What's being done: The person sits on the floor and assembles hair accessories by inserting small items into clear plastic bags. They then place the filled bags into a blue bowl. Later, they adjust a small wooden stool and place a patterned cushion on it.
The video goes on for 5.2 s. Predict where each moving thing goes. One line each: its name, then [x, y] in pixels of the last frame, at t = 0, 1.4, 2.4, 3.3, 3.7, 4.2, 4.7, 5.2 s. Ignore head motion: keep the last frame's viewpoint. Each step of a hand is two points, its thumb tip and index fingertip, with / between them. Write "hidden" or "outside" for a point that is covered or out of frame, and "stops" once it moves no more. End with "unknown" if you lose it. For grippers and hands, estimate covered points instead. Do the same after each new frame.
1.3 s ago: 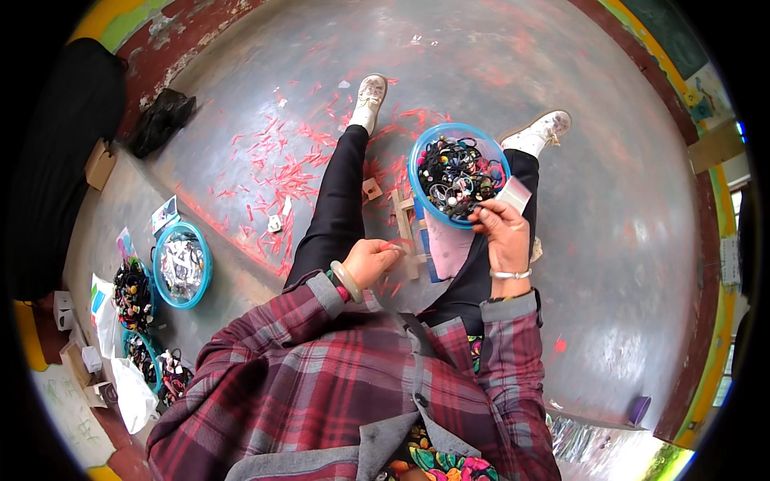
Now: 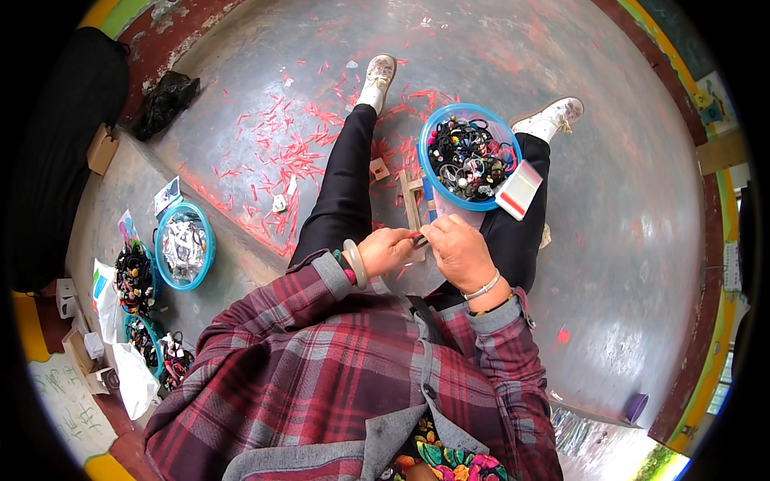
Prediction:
left hand: [409, 241]/[416, 239] [404, 218]/[426, 221] [413, 227]/[425, 226] [418, 232]/[429, 228] [420, 241]/[427, 238] [420, 247]/[428, 244] [417, 247]/[423, 247] [416, 246]/[420, 249]
right hand: [436, 238]/[429, 233] [436, 237]/[442, 215] [442, 230]/[439, 228] [432, 233]/[432, 224] [430, 239]/[431, 233] [429, 241]/[433, 242] stops

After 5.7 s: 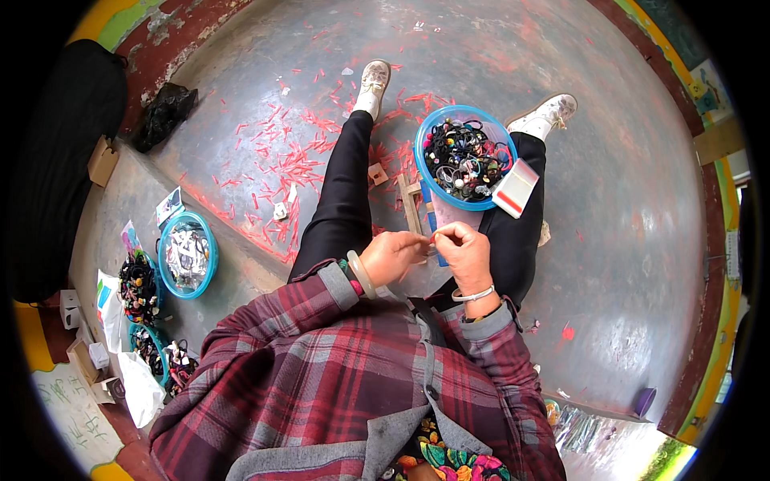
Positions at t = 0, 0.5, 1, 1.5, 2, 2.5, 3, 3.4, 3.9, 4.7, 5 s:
black hair tie: hidden [422, 262] [428, 264] [438, 266] [436, 269] [432, 277] [432, 281] [431, 277] [428, 266] [434, 269] [437, 264]
small clear plastic bag: [426, 250] [421, 254] [422, 256] [435, 258] [435, 262] [431, 266] [432, 272] [431, 269] [427, 259] [433, 260] [437, 258]
thin red peel-off strip: [432, 238] [531, 254] hidden hidden hidden hidden hidden hidden hidden hidden hidden
right hand: [438, 236]/[436, 236] [555, 251]/[552, 247] [569, 296]/[565, 293] [473, 257]/[472, 242] [449, 254]/[446, 252] [449, 254]/[444, 248] [450, 260]/[444, 251] [449, 260]/[442, 254] [468, 245]/[465, 228] [450, 250]/[445, 248] [451, 253]/[449, 247]

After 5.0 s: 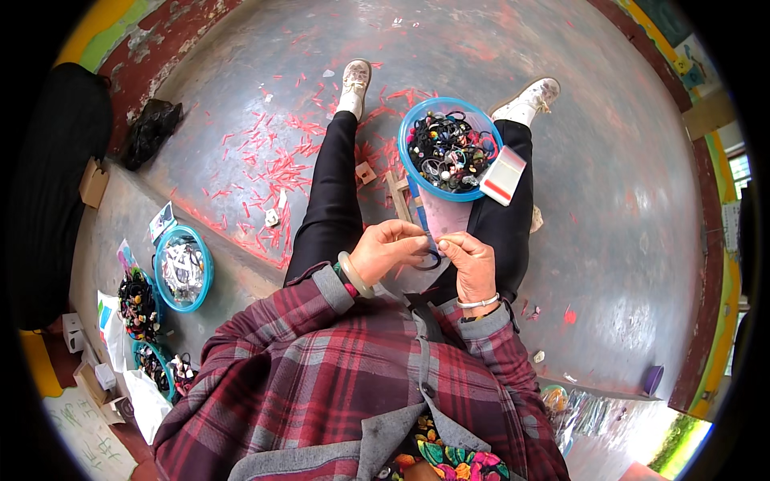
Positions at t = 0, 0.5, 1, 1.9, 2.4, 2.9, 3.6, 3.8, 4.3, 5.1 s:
black hair tie: [426, 257] [411, 269] [247, 248] [176, 255] [195, 273] stops
small clear plastic bag: [427, 251] [418, 260] [266, 234] [181, 253] hidden hidden hidden hidden hidden hidden
stack of clear plastic bags with red strips: [503, 176] [503, 176] [503, 176] [503, 176] [503, 176] [500, 177] [484, 193] [438, 234] [423, 246] [417, 250]
left hand: [416, 239]/[422, 240] [415, 241]/[419, 245] [245, 227]/[250, 224] [184, 258]/[186, 258] [292, 203]/[294, 203] [421, 255]/[420, 257] [411, 228]/[413, 226] [418, 222]/[425, 220] [422, 245]/[427, 241] [417, 248]/[420, 241]
right hand: [440, 246]/[438, 240] [435, 243]/[432, 243] [446, 223]/[440, 225] [444, 232]/[438, 233] [426, 243]/[419, 246] [517, 181]/[521, 181] [504, 177]/[509, 179] [456, 209]/[460, 207] [435, 224]/[438, 210] [431, 230]/[433, 222]

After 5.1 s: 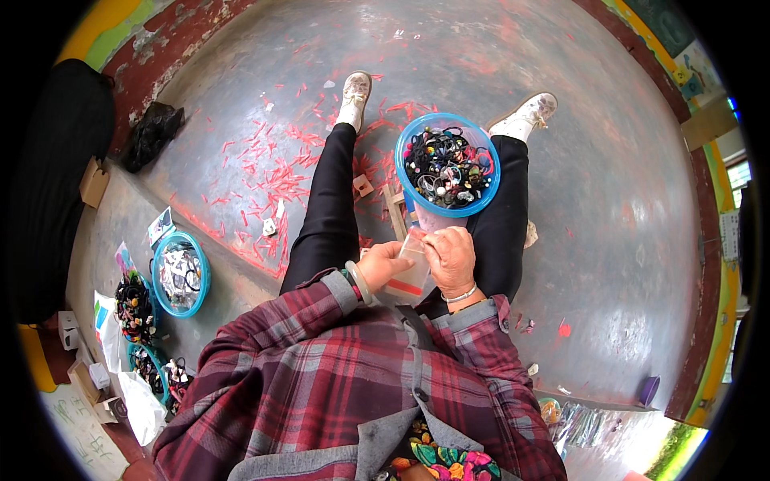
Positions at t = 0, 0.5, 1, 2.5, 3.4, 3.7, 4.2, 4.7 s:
stack of clear plastic bags with red strips: [411, 265] [408, 271] [407, 275] [443, 245] hidden hidden hidden [448, 228]
small clear plastic bag: hidden hidden [414, 259] [488, 237] [445, 233] [436, 233] [422, 232] [434, 221]
left hand: [411, 263]/[415, 255] [412, 264]/[418, 253] [412, 263]/[416, 258] [440, 239]/[438, 220] [416, 225]/[423, 221] [416, 220]/[416, 225] [404, 204]/[410, 215] [409, 224]/[409, 226]
right hand: [426, 246]/[428, 237] [420, 247]/[427, 245] [422, 243]/[430, 245] [514, 228]/[504, 238] [489, 208]/[474, 217] [466, 205]/[453, 213] [430, 228]/[436, 212] [436, 227]/[428, 227]

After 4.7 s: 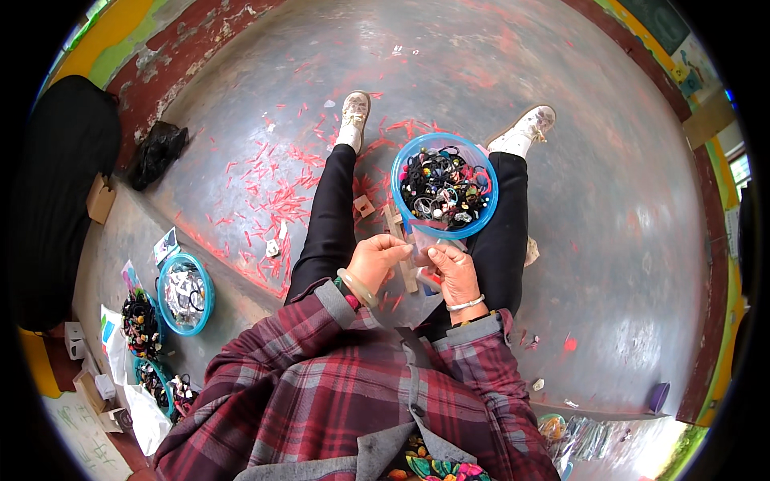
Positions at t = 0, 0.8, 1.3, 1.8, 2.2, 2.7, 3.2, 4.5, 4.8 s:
small clear plastic bag: [431, 244] [429, 252] [427, 256] [420, 256] [421, 257] [424, 258] [424, 261] [401, 262] [401, 261]
left hand: [406, 248]/[406, 250] [404, 255]/[411, 254] [405, 258]/[412, 260] [403, 256]/[406, 259] [404, 257]/[402, 262] [409, 264]/[411, 265] [405, 264]/[408, 260] [393, 260]/[389, 260] [387, 278]/[385, 274]
right hand: [433, 251]/[424, 251] [422, 267]/[422, 264] [420, 269]/[427, 270] [419, 270]/[416, 264] [418, 268]/[415, 264] [419, 268]/[422, 268] [415, 273]/[423, 272] [407, 279]/[417, 267] [401, 283]/[403, 269]

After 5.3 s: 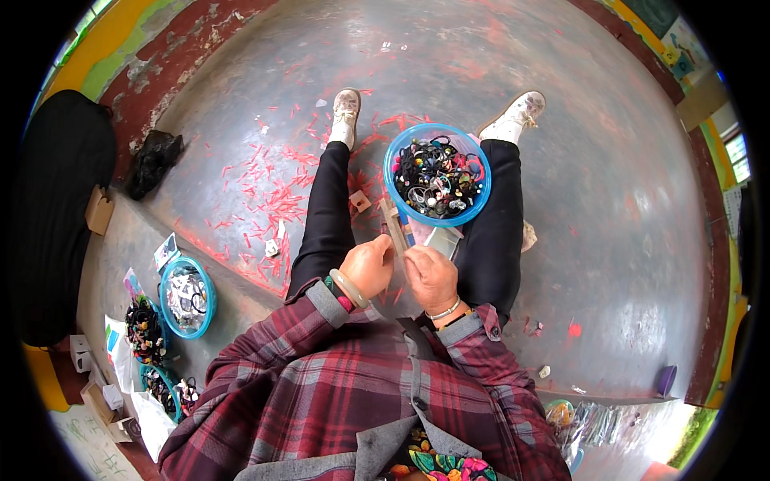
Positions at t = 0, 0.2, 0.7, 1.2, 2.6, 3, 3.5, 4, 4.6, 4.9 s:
small clear plastic bag: [398, 249] [392, 257] hidden hidden [401, 262] [400, 255] [397, 249] [375, 249] [363, 247] [366, 249]
left hand: [387, 260]/[386, 253] [385, 257]/[382, 252] [391, 266]/[387, 262] [396, 264]/[392, 264] [384, 250]/[394, 250] [393, 259]/[399, 247] [387, 254]/[392, 246] [377, 246]/[385, 249] [362, 244]/[370, 243] [366, 246]/[374, 245]
right hand: [408, 262]/[408, 255] [400, 274]/[398, 261] [400, 276]/[403, 272] [396, 287]/[392, 281] [418, 260]/[405, 259] [412, 260]/[410, 255] [405, 256]/[404, 243] [392, 269]/[381, 235] [451, 214]/[450, 201] [464, 209]/[468, 202]

